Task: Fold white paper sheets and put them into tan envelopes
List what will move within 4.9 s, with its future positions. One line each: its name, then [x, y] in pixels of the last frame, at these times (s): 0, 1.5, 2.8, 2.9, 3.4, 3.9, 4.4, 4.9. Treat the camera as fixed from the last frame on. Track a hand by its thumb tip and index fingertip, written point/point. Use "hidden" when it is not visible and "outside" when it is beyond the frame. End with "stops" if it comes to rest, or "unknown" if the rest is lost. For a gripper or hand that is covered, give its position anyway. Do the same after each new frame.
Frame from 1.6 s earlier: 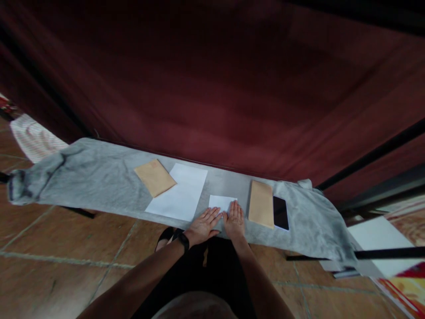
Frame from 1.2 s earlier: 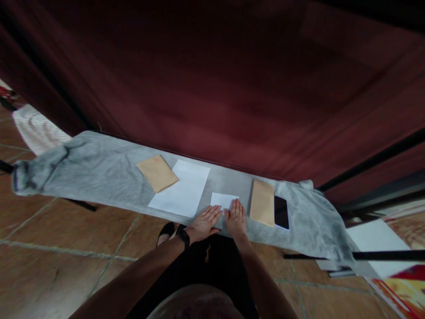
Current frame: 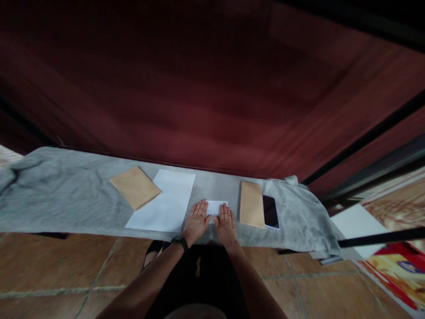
left hand: [209, 218]/[208, 204] [206, 228]/[204, 213] [212, 216]/[207, 203] [212, 216]/[206, 203] [208, 218]/[203, 203] [207, 217]/[203, 203] [211, 235]/[215, 222] [217, 223]/[219, 213]
right hand: [217, 218]/[222, 207] [220, 223]/[225, 211] [218, 214]/[223, 204] [218, 214]/[224, 204] [221, 217]/[227, 206] [222, 227]/[229, 214] [216, 232]/[218, 219] [216, 233]/[217, 220]

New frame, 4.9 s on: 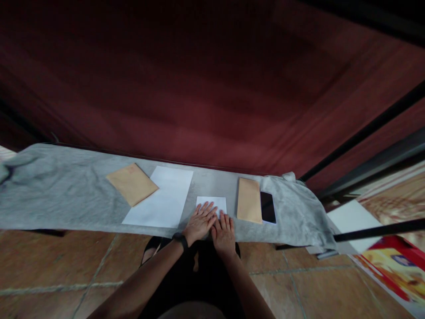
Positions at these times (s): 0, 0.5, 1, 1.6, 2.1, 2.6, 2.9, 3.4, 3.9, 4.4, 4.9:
left hand: [214, 219]/[217, 209] [217, 211]/[219, 202] [207, 216]/[203, 202] [205, 219]/[204, 206] [205, 219]/[205, 205] [204, 219]/[204, 207] [200, 219]/[203, 210] [196, 221]/[206, 214] [201, 201]/[202, 201] [198, 213]/[198, 201] [197, 211]/[200, 201]
right hand: [213, 228]/[215, 216] [213, 227]/[215, 216] [215, 227]/[222, 215] [210, 211]/[211, 201] [216, 213]/[223, 202] [220, 221]/[226, 210] [221, 222]/[225, 211] [219, 223]/[221, 212] [227, 210]/[224, 208] [227, 208]/[224, 208] [224, 211]/[224, 200]

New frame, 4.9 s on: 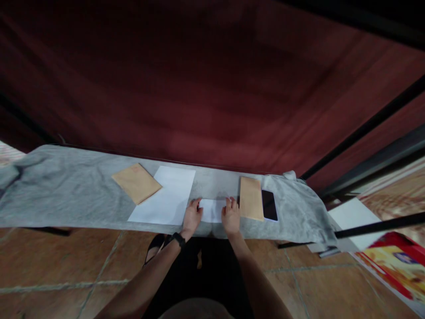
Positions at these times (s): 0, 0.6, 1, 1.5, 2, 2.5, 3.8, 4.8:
left hand: [199, 209]/[202, 199] [217, 215]/[214, 203] [212, 216]/[208, 203] [208, 217]/[204, 203] [207, 218]/[202, 204] [207, 218]/[203, 204] [203, 220]/[200, 208] [145, 199]/[147, 199]
right hand: [226, 208]/[226, 198] [211, 218]/[211, 204] [216, 216]/[217, 205] [221, 217]/[225, 205] [220, 216]/[223, 204] [211, 214]/[214, 204] [221, 219]/[227, 208] [221, 219]/[227, 207]

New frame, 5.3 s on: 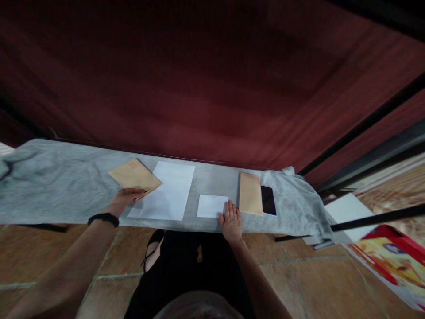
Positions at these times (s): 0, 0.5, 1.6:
tan envelope: [135, 178] [137, 177] [195, 214]
left hand: [144, 192]/[142, 193] [146, 192]/[144, 195] [199, 240]/[209, 210]
right hand: [221, 215]/[227, 203] [221, 214]/[227, 203] [212, 222]/[207, 215]

